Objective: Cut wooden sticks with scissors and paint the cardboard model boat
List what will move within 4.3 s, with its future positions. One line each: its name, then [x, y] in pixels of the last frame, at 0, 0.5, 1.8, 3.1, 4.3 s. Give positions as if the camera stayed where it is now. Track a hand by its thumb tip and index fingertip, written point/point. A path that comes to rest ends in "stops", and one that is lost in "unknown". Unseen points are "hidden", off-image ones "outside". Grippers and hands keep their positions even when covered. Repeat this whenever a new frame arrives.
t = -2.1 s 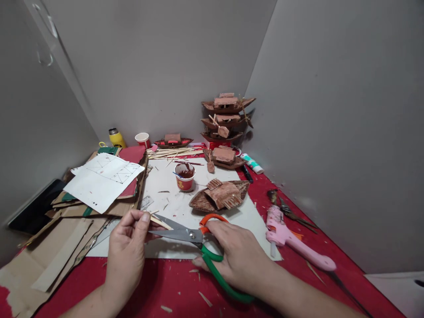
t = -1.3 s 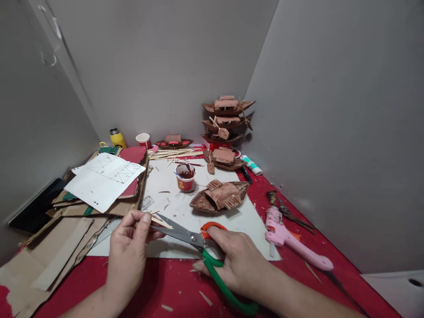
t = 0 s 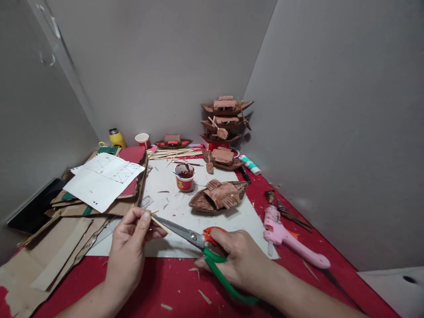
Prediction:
scissors with green and orange handles: [198, 240] [203, 231] [202, 230] [201, 232] [199, 235]
short wooden stick: [158, 223] [160, 227] [179, 234] [179, 234] hidden
left hand: [151, 213]/[151, 221] [159, 209]/[158, 217] [148, 217]/[154, 218] [140, 208]/[137, 210] [141, 217]/[140, 216]
right hand: [198, 259]/[216, 255] [200, 253]/[218, 248] [201, 249]/[214, 248] [201, 260]/[205, 237] [198, 259]/[202, 227]

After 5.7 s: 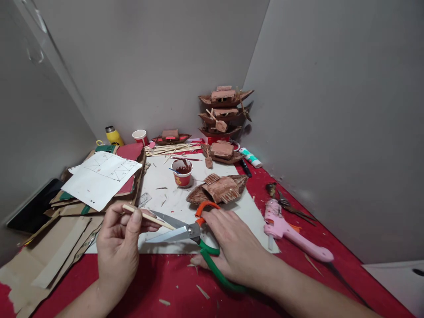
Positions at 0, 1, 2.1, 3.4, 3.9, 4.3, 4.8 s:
left hand: [139, 212]/[135, 213] [138, 213]/[131, 215] [137, 209]/[125, 202] [138, 210]/[130, 207] [134, 205]/[127, 204] stops
right hand: [193, 252]/[201, 225] [195, 255]/[210, 246] [195, 253]/[205, 234] stops

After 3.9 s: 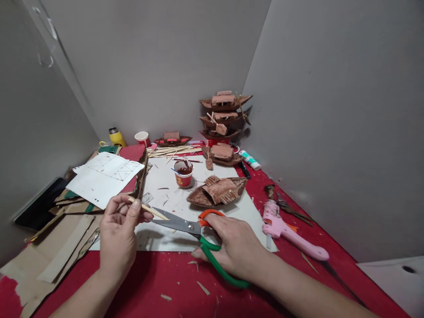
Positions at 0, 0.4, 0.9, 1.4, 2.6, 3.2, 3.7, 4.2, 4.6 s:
right hand: [198, 246]/[207, 234] [198, 243]/[206, 229] [198, 243]/[206, 231] [198, 246]/[209, 236] [199, 246]/[209, 237] [200, 253]/[212, 245] [199, 247]/[210, 237] [200, 247]/[211, 237] [199, 251]/[213, 244]

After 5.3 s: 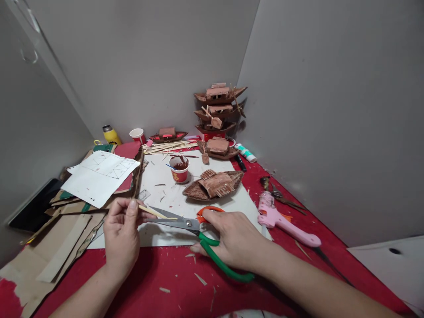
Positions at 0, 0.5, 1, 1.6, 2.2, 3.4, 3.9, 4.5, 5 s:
scissors with green and orange handles: [194, 225] [193, 226] [195, 219] [196, 218] [207, 206] [218, 195] [205, 205] [194, 223] [189, 223]
long wooden stick: [150, 210] [149, 210] [153, 213] [146, 227] [175, 263] [179, 222] [164, 216] [131, 209] [138, 216]
left hand: [137, 201]/[138, 207] [137, 200]/[138, 206] [137, 196]/[138, 201] [156, 203]/[159, 207] [188, 244]/[181, 232] [175, 219]/[178, 220] [170, 215]/[169, 216] [135, 205]/[134, 205] [136, 212]/[136, 211]
right hand: [197, 241]/[208, 231] [196, 243]/[211, 236] [195, 238]/[212, 232] [194, 240]/[211, 232] [196, 237]/[199, 230] [199, 222]/[201, 221] [193, 231]/[198, 226] [192, 250]/[201, 229] [189, 247]/[196, 220]

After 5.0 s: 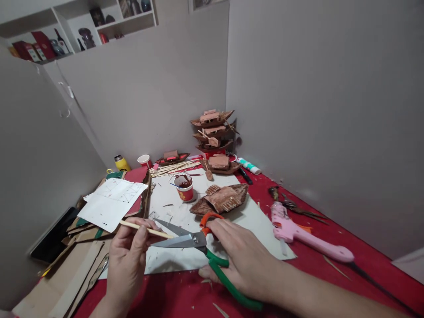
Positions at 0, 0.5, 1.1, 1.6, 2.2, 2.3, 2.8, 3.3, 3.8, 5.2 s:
left hand: [146, 225]/[146, 226] [150, 226]/[148, 227] [149, 226]/[147, 227] [152, 226]/[149, 225] [152, 224]/[151, 224] [153, 225]/[151, 225] [139, 217]/[142, 221] [140, 217]/[142, 220] [141, 216]/[142, 219] [131, 219]/[138, 218]
right hand: [202, 267]/[206, 237] [201, 270]/[207, 241] [201, 270]/[207, 238] [201, 270]/[211, 245] [202, 268]/[212, 245] [203, 268]/[213, 246] [203, 269]/[215, 247] [203, 263]/[214, 241] [205, 268]/[218, 249] [204, 265]/[214, 236]

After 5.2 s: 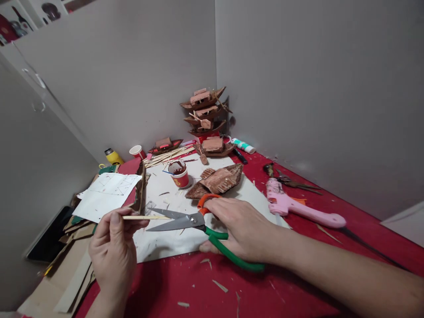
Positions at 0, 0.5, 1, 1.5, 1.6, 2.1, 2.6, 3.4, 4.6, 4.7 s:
scissors with green and orange handles: [197, 221] [197, 222] [197, 225] [196, 225] [196, 226] [196, 224] [204, 206] [220, 196] [205, 218] [206, 217]
long wooden stick: [146, 217] [145, 220] [146, 221] [147, 222] [147, 222] [145, 221] [175, 233] [184, 231] [188, 285] [188, 285]
left hand: [119, 213]/[128, 211] [120, 215]/[130, 214] [130, 213]/[134, 217] [132, 215]/[134, 219] [132, 216]/[134, 219] [128, 214]/[132, 218] [153, 219]/[158, 222] [176, 231]/[180, 230] [201, 251]/[192, 261] [204, 273]/[193, 273]
right hand: [200, 249]/[209, 219] [200, 244]/[210, 220] [200, 244]/[209, 222] [200, 249]/[209, 224] [200, 249]/[210, 226] [200, 248]/[211, 226] [196, 244]/[197, 238] [201, 226]/[202, 226] [196, 238]/[201, 230] [198, 238]/[203, 231]

